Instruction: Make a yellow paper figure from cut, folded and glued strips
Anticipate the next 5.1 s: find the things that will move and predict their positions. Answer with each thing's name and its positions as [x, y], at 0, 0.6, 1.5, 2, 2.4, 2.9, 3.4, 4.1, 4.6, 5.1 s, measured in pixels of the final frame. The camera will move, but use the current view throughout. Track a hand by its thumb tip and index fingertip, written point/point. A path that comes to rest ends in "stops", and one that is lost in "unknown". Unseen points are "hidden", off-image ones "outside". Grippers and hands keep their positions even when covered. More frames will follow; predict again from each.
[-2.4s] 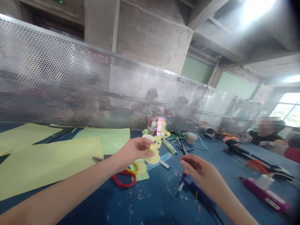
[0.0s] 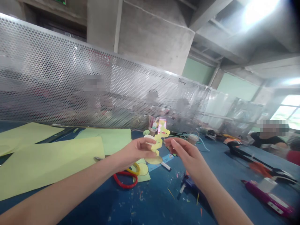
yellow paper figure on a round base: [158, 143] [162, 155] [159, 141] [143, 144] [135, 141] [132, 138] [132, 136] [135, 134] stops
left hand: [157, 156]/[156, 145] [159, 168]/[160, 154] [149, 140]/[153, 143] [148, 151]/[146, 142] [137, 149]/[136, 142] [135, 144]/[133, 143] [132, 139]/[131, 138] unknown
right hand: [169, 141]/[164, 143] [166, 145]/[161, 143] [161, 136]/[161, 137] [159, 144]/[157, 142] [158, 151]/[157, 151] [157, 152]/[156, 153] [155, 155]/[154, 156] [153, 156]/[152, 159] [152, 158]/[150, 161] [152, 158]/[150, 161]

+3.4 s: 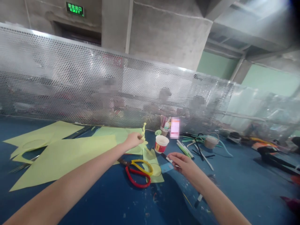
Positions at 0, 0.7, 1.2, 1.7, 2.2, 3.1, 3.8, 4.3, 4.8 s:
scissors with red and yellow handles: [135, 169] [135, 169] [135, 169] [135, 169] [135, 169] [135, 169] [137, 174] [136, 172] [161, 150]
large yellow paper sheet: [73, 157] [73, 157] [73, 157] [73, 157] [73, 157] [73, 157] [77, 159] [78, 158] [79, 156]
right hand: [169, 156]/[168, 158] [167, 158]/[166, 160] [166, 159]/[164, 163] [166, 159]/[164, 162] [167, 160]/[164, 163] [151, 190]/[145, 183] [143, 201]/[144, 177] [142, 193]/[145, 178] [170, 149]/[170, 160]

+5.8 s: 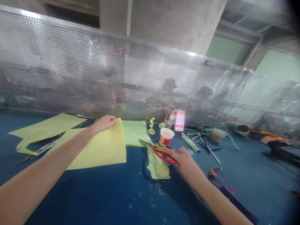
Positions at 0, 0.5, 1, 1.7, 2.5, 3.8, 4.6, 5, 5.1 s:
large yellow paper sheet: [91, 147] [92, 152] [96, 158] [96, 157] hidden [99, 158] [104, 161] [104, 157] [105, 162]
yellow paper circle: [162, 170] [162, 170] [162, 170] [159, 167] hidden [164, 167] [178, 158] [177, 158] [179, 160]
left hand: [115, 120]/[117, 123] [123, 126]/[122, 130] [128, 136]/[128, 140] [128, 137]/[129, 141] unknown
right hand: [172, 157]/[163, 148] [178, 158]/[166, 149] [162, 182]/[164, 176] [163, 179]/[162, 177] [169, 163]/[167, 166] [165, 172]/[165, 168] [178, 160]/[177, 159] [170, 162]/[167, 161] [166, 169]/[161, 167]

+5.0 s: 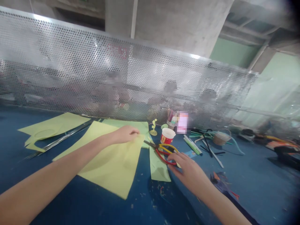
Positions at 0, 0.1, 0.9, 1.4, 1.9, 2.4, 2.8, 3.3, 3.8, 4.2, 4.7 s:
large yellow paper sheet: [108, 156] [109, 160] [116, 164] [117, 166] [116, 167] [117, 164] stops
left hand: [137, 134]/[139, 138] [141, 142]/[141, 148] [148, 176]/[152, 177] [118, 212]/[116, 212] [109, 205]/[108, 213] [97, 196]/[96, 201] [95, 203]/[93, 205] [95, 203]/[94, 201] [95, 199]/[94, 201] [95, 199]/[93, 202] [95, 200]/[100, 197]
right hand: [172, 163]/[169, 162] [168, 170]/[163, 168] [151, 190]/[149, 192] [151, 193]/[149, 198] [144, 196]/[145, 202] [143, 189]/[148, 195] [144, 190]/[149, 195] [143, 189]/[148, 194] stops

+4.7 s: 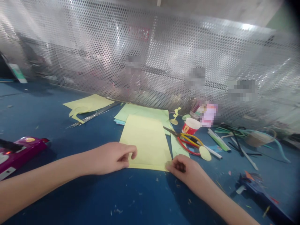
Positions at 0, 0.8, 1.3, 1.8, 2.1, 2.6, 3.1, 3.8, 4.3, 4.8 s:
left hand: [130, 164]/[133, 164] [130, 162]/[142, 168] [138, 179]/[144, 174] [141, 175]/[145, 174] [141, 174]/[144, 174] [139, 173]/[143, 174] [139, 172]/[143, 175] [133, 172]/[138, 175] [113, 163]/[112, 172] [109, 158]/[107, 159]
right hand: [169, 165]/[176, 172] [170, 164]/[176, 171] [171, 164]/[172, 168] [165, 175]/[154, 166] [160, 184]/[148, 169] [170, 180]/[158, 168] [185, 182]/[174, 169] [156, 175]/[148, 173] [158, 175]/[146, 171] [158, 175]/[147, 170]

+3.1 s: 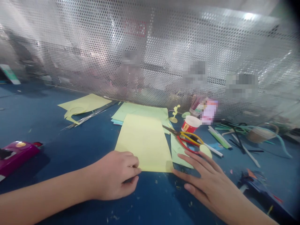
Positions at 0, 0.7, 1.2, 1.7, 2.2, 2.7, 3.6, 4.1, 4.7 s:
large yellow paper sheet: [143, 140] [141, 140] [140, 141] [140, 141] [142, 139] [173, 126] [141, 148] [138, 155] [134, 153]
left hand: [136, 177]/[140, 179] [130, 177]/[135, 179] [108, 168]/[107, 177] [103, 163]/[101, 163] [133, 176]/[137, 164] unknown
right hand: [185, 184]/[173, 172] [155, 178]/[146, 177] [156, 179]/[143, 175] [156, 179]/[145, 174] [165, 168]/[159, 169] [202, 132]/[198, 134] [194, 134]/[189, 138] [181, 142]/[182, 147] [190, 139]/[187, 137]

